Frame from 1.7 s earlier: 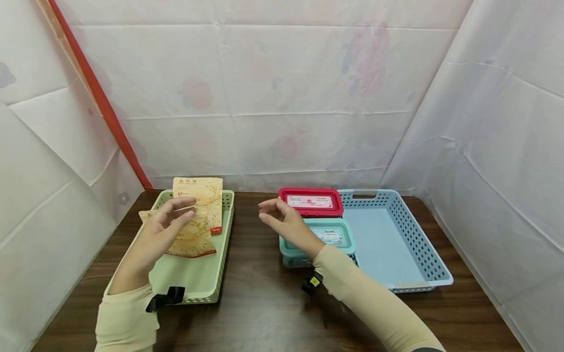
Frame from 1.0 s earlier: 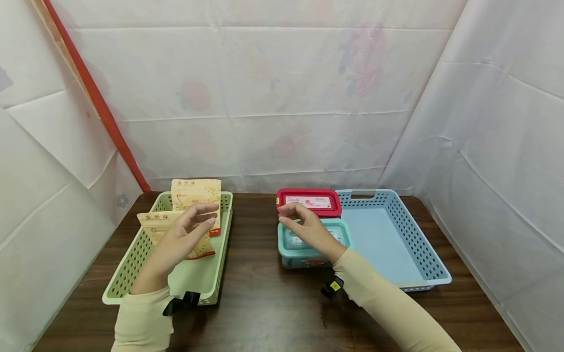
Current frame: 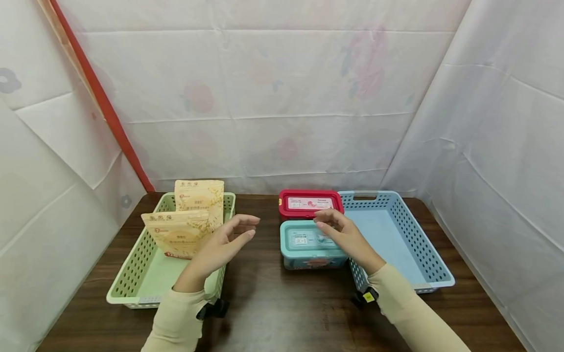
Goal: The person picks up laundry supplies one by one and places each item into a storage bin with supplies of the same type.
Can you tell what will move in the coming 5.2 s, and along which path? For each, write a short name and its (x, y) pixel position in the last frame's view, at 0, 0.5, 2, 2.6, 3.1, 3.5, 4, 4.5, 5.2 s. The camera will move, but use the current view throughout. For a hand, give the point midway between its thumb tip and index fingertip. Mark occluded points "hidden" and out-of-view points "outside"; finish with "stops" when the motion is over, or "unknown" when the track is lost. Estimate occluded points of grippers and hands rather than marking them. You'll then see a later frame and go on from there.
teal laundry pod box: (316, 243) (316, 243) (316, 243) (317, 243) (318, 243) (318, 243) (316, 244) (311, 246) (301, 248)
left hand: (250, 227) (263, 230) (275, 234) (275, 235) (275, 236) (275, 236) (274, 236) (269, 238) (257, 240)
right hand: (309, 221) (324, 222) (347, 231) (344, 230) (344, 231) (343, 231) (341, 233) (337, 234) (326, 238)

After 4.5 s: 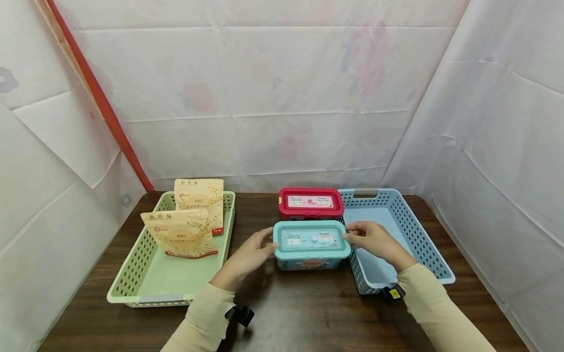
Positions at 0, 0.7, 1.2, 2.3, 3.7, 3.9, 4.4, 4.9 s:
teal laundry pod box: (311, 244) (302, 247) (294, 248) (290, 249) stops
left hand: (269, 237) (257, 239) (250, 240) stops
right hand: (337, 233) (326, 237) (319, 239) (314, 238) stops

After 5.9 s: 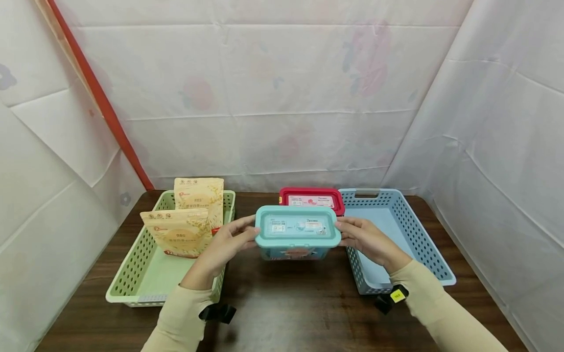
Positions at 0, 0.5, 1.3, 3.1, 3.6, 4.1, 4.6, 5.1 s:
teal laundry pod box: (298, 232) (304, 226) (326, 219) (392, 217) (401, 218) (401, 218) (397, 214) (392, 213)
left hand: (252, 223) (257, 214) (279, 207) (345, 205) (354, 206) stops
right hand: (328, 223) (334, 218) (356, 212) unknown

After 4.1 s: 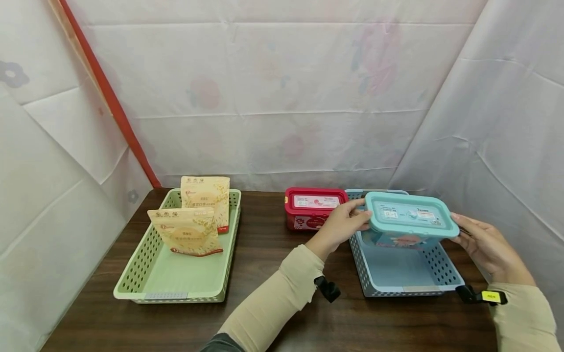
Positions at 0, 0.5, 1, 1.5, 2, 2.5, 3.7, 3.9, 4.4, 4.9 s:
teal laundry pod box: (410, 220) (405, 216) (400, 215) (395, 217) (392, 216) (390, 217) stops
left hand: (364, 206) (362, 205) (360, 204) (355, 207) (354, 209) stops
right hand: (444, 220) (437, 217) (430, 216) (419, 214) stops

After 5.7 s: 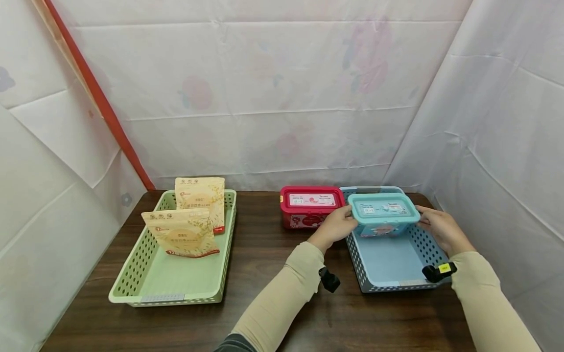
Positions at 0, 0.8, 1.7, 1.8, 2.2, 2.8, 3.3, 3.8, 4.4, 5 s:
left hand: (349, 212) (350, 213) (349, 209) (347, 207) (336, 200) (313, 189) (288, 184) (278, 184) (273, 187) (277, 192)
right hand: (413, 211) (412, 208) (414, 199) (412, 199) (395, 197) (365, 194) (349, 193) (342, 192) (335, 191) (331, 192)

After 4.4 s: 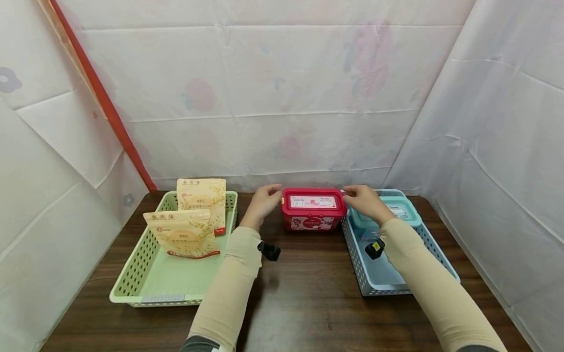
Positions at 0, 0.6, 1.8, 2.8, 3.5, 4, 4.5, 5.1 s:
red laundry pod box: (314, 209) (313, 209) (312, 210) (298, 221) (292, 231) stops
left hand: (274, 188) (278, 194) (277, 196) (262, 210) (252, 219) (251, 222) stops
right hand: (335, 193) (332, 194) (329, 198) (319, 208) (314, 217) (313, 222) stops

